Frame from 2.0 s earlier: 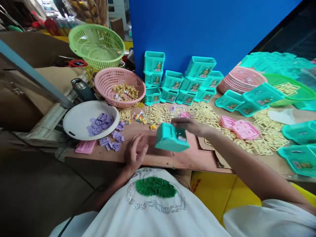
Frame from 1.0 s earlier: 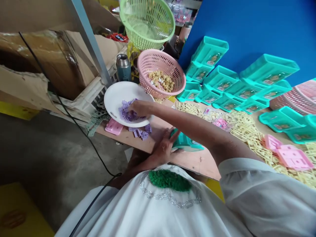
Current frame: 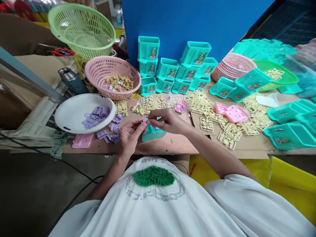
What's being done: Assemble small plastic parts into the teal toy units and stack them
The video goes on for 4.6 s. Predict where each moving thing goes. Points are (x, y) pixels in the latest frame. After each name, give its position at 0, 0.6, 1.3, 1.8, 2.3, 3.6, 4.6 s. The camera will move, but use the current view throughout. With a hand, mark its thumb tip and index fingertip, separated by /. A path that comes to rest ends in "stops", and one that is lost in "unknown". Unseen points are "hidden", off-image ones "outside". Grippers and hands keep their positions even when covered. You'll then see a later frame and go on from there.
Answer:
small purple plastic piece: (145, 120) (153, 124) (154, 124) hidden hidden hidden hidden
left hand: (145, 123)/(143, 121) (159, 134)/(147, 120) stops
right hand: (146, 122)/(149, 124) (153, 125)/(158, 128) (153, 125)/(158, 127) (154, 124)/(158, 127) (151, 125)/(156, 126) (152, 125)/(158, 128) (151, 127)/(153, 128)

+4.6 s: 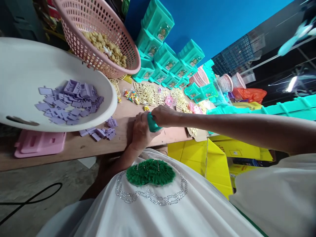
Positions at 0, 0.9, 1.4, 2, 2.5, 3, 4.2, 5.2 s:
teal toy house unit: (154, 122) (148, 119) (155, 122) (213, 119) (210, 79) (193, 87) stops
teal toy house unit: (191, 53) (191, 53) (191, 53) (191, 53) (191, 53) (191, 53) (196, 51) (157, 124)
left hand: (160, 127)/(151, 113) (157, 126)/(150, 112) (164, 134)/(164, 116) (149, 129)/(158, 122) unknown
right hand: (155, 119)/(154, 120) (158, 119)/(159, 125) (166, 128)/(163, 117) (230, 121)/(225, 122) (225, 81)/(221, 82) (204, 86)/(202, 86) (209, 50)/(211, 39) (148, 96)/(142, 99)

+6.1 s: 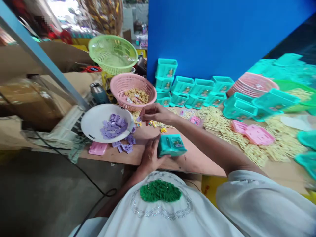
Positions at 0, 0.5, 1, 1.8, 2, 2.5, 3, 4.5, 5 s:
teal toy house unit: (172, 145) (177, 150) (172, 145) (170, 144) stops
small purple plastic piece: (139, 118) (169, 136) hidden hidden hidden hidden hidden hidden hidden
left hand: (170, 154)/(160, 133) (169, 141)/(168, 141) (176, 150)/(166, 135) stops
right hand: (138, 119)/(141, 119) (171, 139)/(170, 140) (172, 142)/(179, 144) (169, 144)/(177, 145) (169, 144)/(177, 145) (168, 144)/(176, 145) (169, 143)/(176, 144) (169, 140)/(176, 145) (170, 142)/(175, 148)

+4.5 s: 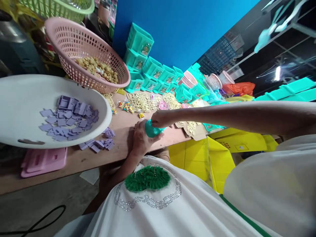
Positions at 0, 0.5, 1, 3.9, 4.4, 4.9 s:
teal toy house unit: (154, 129) (153, 129) (149, 128) (191, 84) stops
teal toy house unit: (167, 75) (167, 75) (167, 75) (169, 74) (171, 75) (154, 127)
left hand: (162, 133)/(149, 122) (162, 134)/(149, 121) (159, 133)/(150, 121) (140, 136)/(143, 127) unknown

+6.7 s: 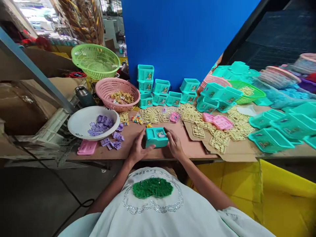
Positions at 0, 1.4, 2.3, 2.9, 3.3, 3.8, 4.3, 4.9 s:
teal toy house unit: (157, 138) (156, 139) (156, 131) (153, 133) (155, 133) (155, 134) stops
small purple plastic piece: hidden hidden (147, 118) (151, 127) hidden hidden hidden hidden
left hand: (153, 145)/(145, 130) (152, 142)/(146, 130) (121, 117)/(120, 112) (151, 132)/(149, 125) (161, 141)/(151, 128) stops

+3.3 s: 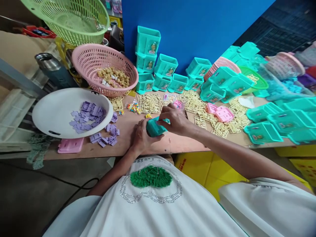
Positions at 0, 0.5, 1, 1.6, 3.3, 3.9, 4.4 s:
teal toy house unit: (157, 127) (156, 127) (156, 128) (156, 130) (182, 128) (184, 127) (236, 93)
right hand: (157, 122)/(161, 124) (158, 123)/(160, 125) (158, 123)/(159, 123) (156, 125)/(161, 130) (188, 127)/(187, 127) (188, 126)/(187, 127) (243, 93)/(238, 93)

